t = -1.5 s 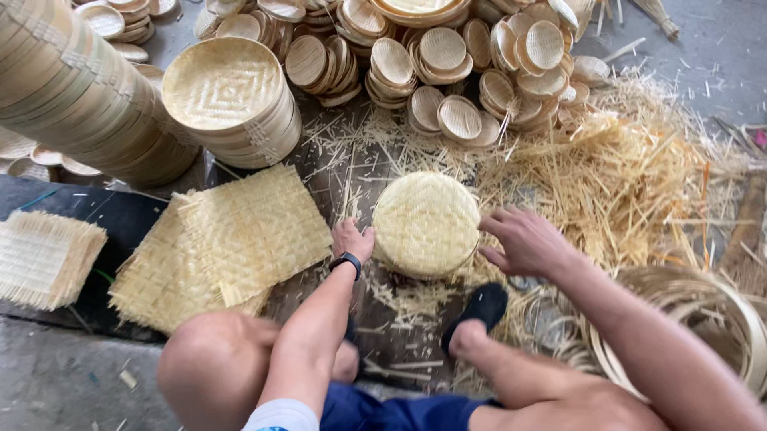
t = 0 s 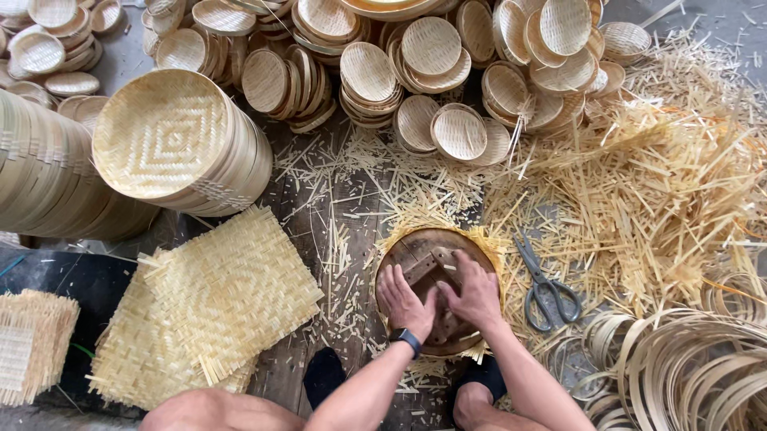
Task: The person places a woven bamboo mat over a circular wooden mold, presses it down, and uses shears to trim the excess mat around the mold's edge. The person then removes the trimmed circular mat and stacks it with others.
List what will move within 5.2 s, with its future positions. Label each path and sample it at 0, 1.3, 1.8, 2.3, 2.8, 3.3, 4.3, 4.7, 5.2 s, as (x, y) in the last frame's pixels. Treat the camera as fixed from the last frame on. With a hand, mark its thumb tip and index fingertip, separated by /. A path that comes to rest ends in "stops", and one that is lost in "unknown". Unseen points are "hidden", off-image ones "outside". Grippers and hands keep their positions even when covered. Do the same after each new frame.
round woven bamboo tray: (439, 291) (435, 289) (434, 271) (431, 271) (431, 271) (431, 271) (431, 274) stops
round wooden mold: (437, 292) (432, 290) (430, 272) (431, 272) (430, 272) (430, 273) (429, 275) stops
large metal shears: (543, 287) (548, 282) (541, 322) (516, 293) (518, 322) (520, 318) (497, 264) (497, 260) (496, 253)
left hand: (427, 286)/(394, 263) (469, 302)/(443, 255) (466, 285)/(447, 242) (466, 283)/(446, 238) (465, 283)/(444, 239) (464, 287)/(444, 240) (457, 298)/(452, 248) (450, 307)/(457, 258) (441, 316)/(462, 270)
right hand: (447, 282)/(467, 249) (530, 307)/(567, 300) (525, 338)/(537, 333) (517, 312)/(528, 317) (508, 340)/(529, 328) (514, 331)/(526, 333) (505, 283)/(527, 281) (502, 277)/(526, 272) (504, 276)/(524, 268)

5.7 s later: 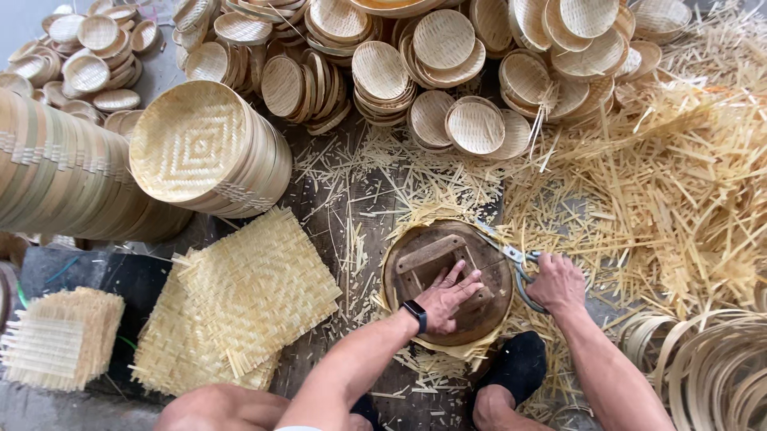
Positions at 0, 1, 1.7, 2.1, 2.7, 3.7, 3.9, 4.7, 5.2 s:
round woven bamboo tray: (448, 284) (444, 289) (444, 291) (440, 286) (431, 279) stops
large metal shears: (514, 255) (519, 261) (519, 261) (530, 266) (500, 251) (513, 259) (526, 269) (509, 257) (526, 266)
left hand: (446, 323)/(481, 285) (477, 325)/(463, 268) (449, 344)/(467, 288) (477, 295)/(441, 249) (471, 309)/(451, 251) (446, 327)/(470, 276) (473, 294)/(442, 257) (471, 314)/(453, 265) (461, 333)/(460, 277)
right hand: (537, 277)/(548, 268) (536, 277)/(547, 270) (527, 282)/(543, 267) (532, 292)/(550, 278) (511, 274)/(529, 265) (521, 274)/(539, 270) (529, 290)/(549, 282) (523, 280)/(533, 271) (533, 285)/(541, 280)

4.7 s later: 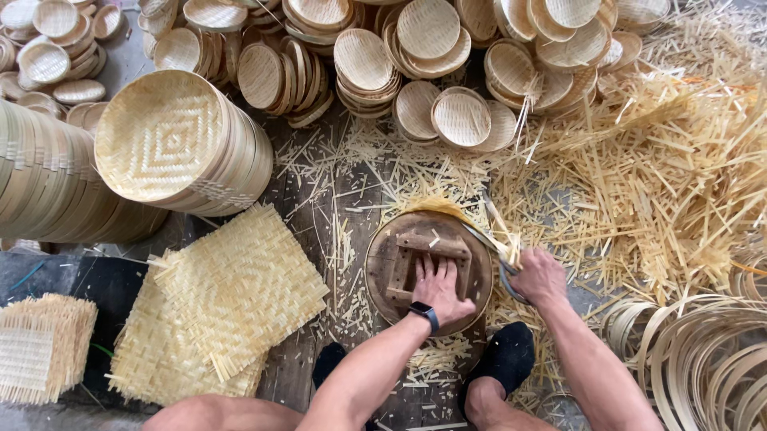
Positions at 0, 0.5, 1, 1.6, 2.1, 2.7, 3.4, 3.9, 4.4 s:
round woven bamboo tray: (429, 269) (431, 273) (438, 281) (440, 285) (436, 287) (436, 298) (442, 297) (455, 292) (443, 279)
round wooden mold: (429, 273) (433, 275) (443, 281) (445, 285) (440, 287) (415, 315) (419, 313) (430, 316) (425, 293)
large metal shears: (503, 254) (514, 262) (530, 270) (535, 278) (544, 268) (562, 279) stops
left hand: (467, 306)/(448, 257) (457, 324)/(455, 269) (441, 339)/(458, 288) (418, 346)/(459, 306) (406, 346)/(450, 316) (477, 256)/(470, 244) (430, 235)/(423, 219) (404, 258)/(391, 265) (391, 293)/(387, 302)
right hand: (519, 269)/(528, 260) (528, 273)/(537, 268) (537, 279)/(541, 269) (535, 292)/(552, 285) (548, 281)/(561, 281) (501, 297)/(502, 298) (498, 317)/(501, 319) (502, 293)/(498, 293) (500, 286)/(499, 286)

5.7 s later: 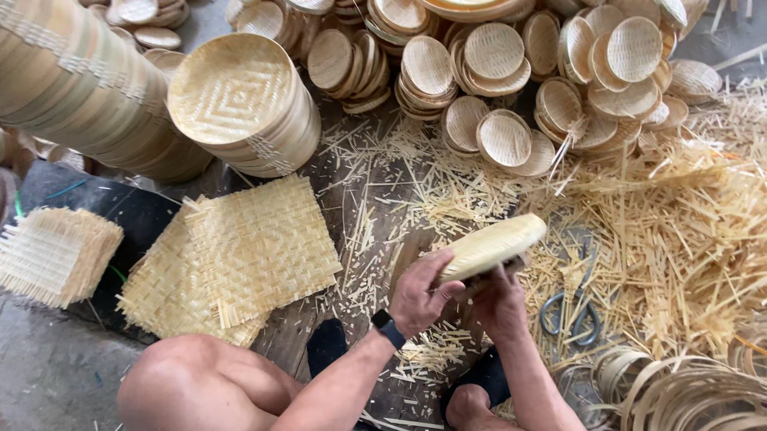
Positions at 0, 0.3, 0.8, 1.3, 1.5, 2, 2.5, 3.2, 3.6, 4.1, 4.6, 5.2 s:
round woven bamboo tray: (489, 248) (470, 222) (445, 251) (457, 264) (460, 254) (468, 240) (216, 92) (219, 96) (220, 95) (224, 116) stops
round wooden mold: (494, 271) (504, 317) hidden hidden hidden (437, 263) stops
square woven bamboo mat: (261, 248) (261, 248) (261, 248) (261, 248) (261, 248) (261, 248) (261, 248) (261, 248) (261, 248) (261, 248) (260, 257) (265, 224)
left hand: (460, 289)/(450, 253) (436, 243)/(430, 223) (385, 202)/(379, 235) (518, 322)/(505, 281) (486, 324)/(491, 299) (422, 281)/(426, 283) (247, 139)/(260, 127) (249, 140)/(262, 128) (252, 139)/(260, 126) (281, 307)/(270, 272) (274, 321)/(266, 287) (255, 250)/(260, 245)
right hand: (505, 264)/(490, 251) (563, 317)/(535, 296) (519, 327)/(489, 321) (512, 337)/(506, 340) (514, 339)/(505, 340) (511, 335)/(504, 335) (519, 330)/(511, 332) (513, 326)/(509, 327) (513, 326)/(509, 327) (514, 331)/(510, 332) (511, 336)/(506, 338) (505, 337)/(505, 342)

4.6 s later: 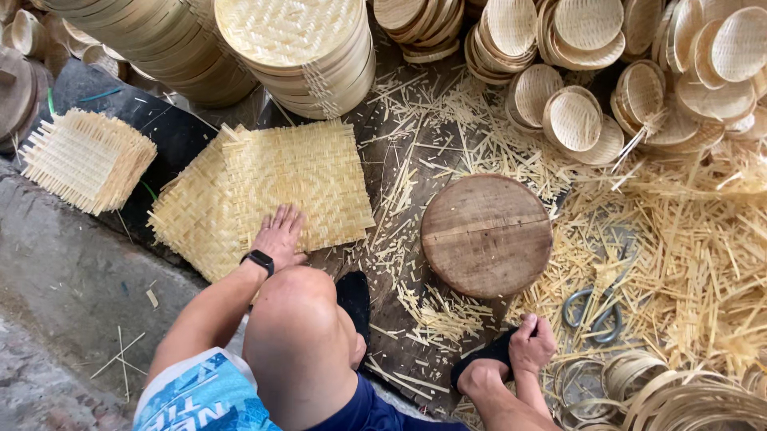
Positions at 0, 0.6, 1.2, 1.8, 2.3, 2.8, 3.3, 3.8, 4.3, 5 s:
square woven bamboo mat: (297, 189) (321, 153) (494, 266) (495, 260) (499, 258) (494, 259) (502, 258) stops
thin bamboo hoop: hidden hidden hidden hidden hidden hidden outside outside (733, 408) (572, 382)
left hand: (301, 253)/(298, 220) (305, 179)/(310, 174) (432, 251)/(427, 242) (426, 243)/(418, 239) (438, 251)/(425, 247) (427, 238)/(417, 220) (419, 229)/(400, 199) (429, 227)/(413, 201) (614, 347)/(632, 331) (527, 320)/(537, 312)
right hand: (531, 317)/(526, 318) (525, 317)/(523, 322) (523, 312)/(531, 315) (463, 301)/(485, 274) (463, 296)/(485, 269) (637, 401)/(672, 406) outside outside outside (721, 389)/(681, 392)

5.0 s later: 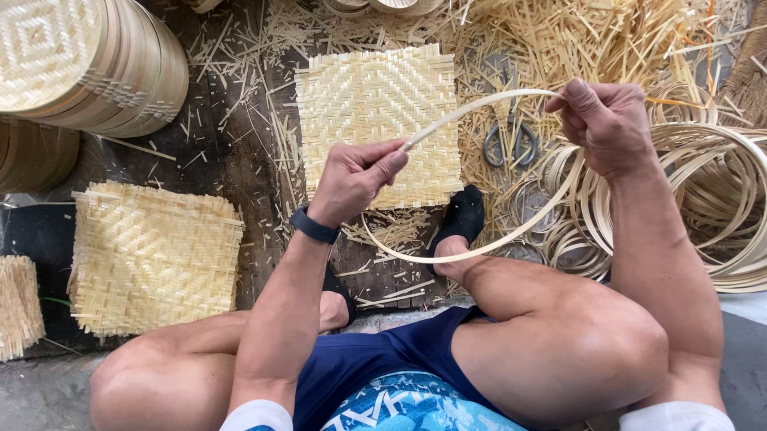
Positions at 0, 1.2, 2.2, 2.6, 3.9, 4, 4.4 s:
thin bamboo hoop: (471, 176) (430, 62) (378, 80) (377, 135) (383, 127) stops
left hand: (400, 156)/(408, 142) (300, 102)/(321, 114) (279, 94)/(282, 90) (311, 154)/(302, 135) (321, 132)/(317, 132) (321, 132)/(317, 134) (326, 118)/(310, 107)
right hand: (574, 86)/(554, 115) (574, 83)/(536, 91) (472, 81)/(470, 66) (443, 132)/(449, 125) (447, 127)/(451, 124) (448, 130)/(453, 126) (429, 135)/(434, 114)

